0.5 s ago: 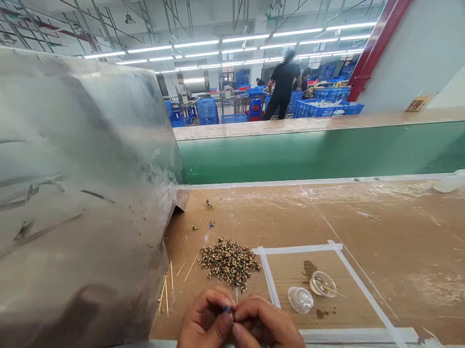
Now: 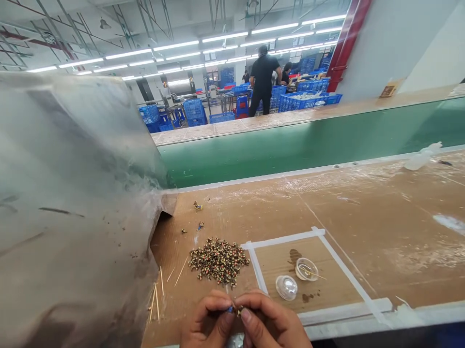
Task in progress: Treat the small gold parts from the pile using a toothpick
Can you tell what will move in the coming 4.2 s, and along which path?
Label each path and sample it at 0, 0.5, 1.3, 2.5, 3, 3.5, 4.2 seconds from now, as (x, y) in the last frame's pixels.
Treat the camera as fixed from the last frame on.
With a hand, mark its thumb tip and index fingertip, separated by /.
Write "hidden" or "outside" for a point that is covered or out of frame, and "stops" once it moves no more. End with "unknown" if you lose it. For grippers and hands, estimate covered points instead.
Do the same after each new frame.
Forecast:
small blue-tipped piece: (223, 313) (234, 315) (241, 320) (242, 319) (240, 307) (242, 312) (243, 318)
small gold and black part: hidden (239, 312) (245, 318) (246, 316) (246, 304) (246, 308) (246, 311)

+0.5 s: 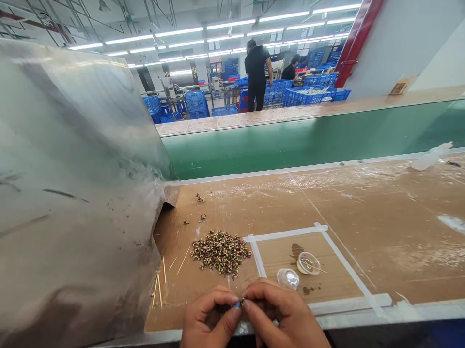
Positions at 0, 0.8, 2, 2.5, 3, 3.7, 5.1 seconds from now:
small blue-tipped piece: (237, 304) (243, 310) (243, 308) (243, 297) (244, 302) (245, 307) (242, 300)
small gold and black part: (242, 302) (248, 307) (248, 306) (248, 294) (248, 298) (248, 302) (247, 297)
left hand: (242, 312)/(240, 309) (245, 313)/(246, 315) (244, 312)/(246, 312) (244, 300)/(245, 302) (245, 304)/(244, 313) (244, 309)/(243, 320) (242, 302)/(243, 304)
right hand: (243, 302)/(240, 311) (252, 310)/(239, 317) (253, 307)/(242, 310) (252, 299)/(245, 309) (252, 300)/(256, 326) (251, 304)/(265, 331) (262, 303)/(253, 301)

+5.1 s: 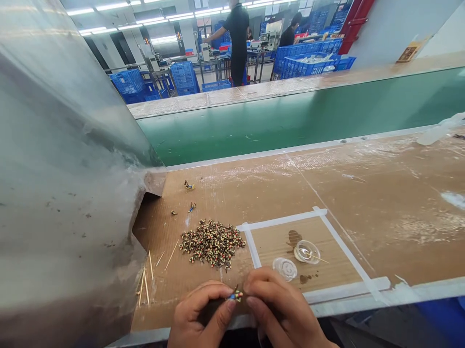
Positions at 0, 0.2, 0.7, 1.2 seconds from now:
left hand: (232, 300)/(234, 299) (233, 302)/(233, 298) (237, 302)/(239, 300) (238, 302)/(244, 306)

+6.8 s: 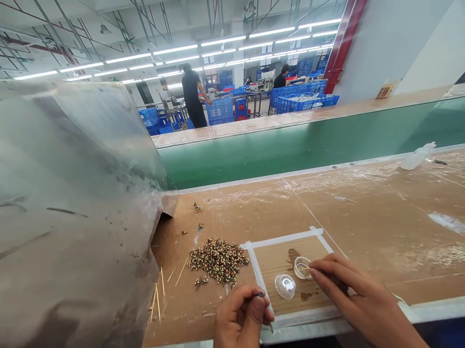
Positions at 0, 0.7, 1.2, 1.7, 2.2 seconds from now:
wooden toothpick: (308, 268) (315, 267) (277, 296) (274, 297) (273, 300)
small blue-tipped piece: hidden (258, 291) (258, 301) stops
right hand: (313, 271)/(309, 273) (320, 271)/(314, 275) (290, 290)/(278, 300) (287, 293)/(277, 303) (285, 296)/(275, 306)

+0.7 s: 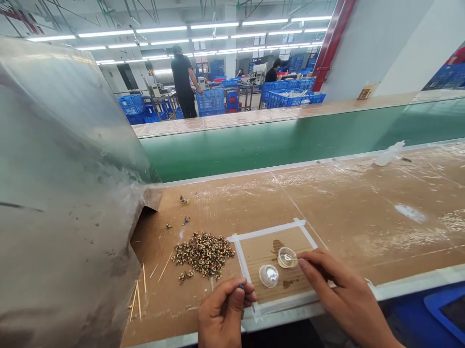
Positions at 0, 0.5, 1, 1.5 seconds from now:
wooden toothpick: (296, 259) (260, 290) (257, 292) (257, 294)
small blue-tipped piece: (242, 286) (242, 296) stops
right hand: (301, 263)/(296, 266) (272, 284)/(261, 294) (269, 287)/(260, 297) (268, 290)/(258, 300)

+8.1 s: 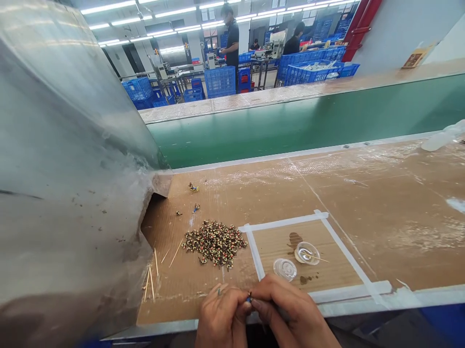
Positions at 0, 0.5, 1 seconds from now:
small gold and black part: (251, 295) (253, 296) (251, 306)
left hand: (244, 301)/(250, 310) (247, 304)/(253, 306) (243, 308)/(244, 325)
right hand: (257, 299)/(247, 311) (262, 302)/(244, 298) (266, 310)/(251, 310)

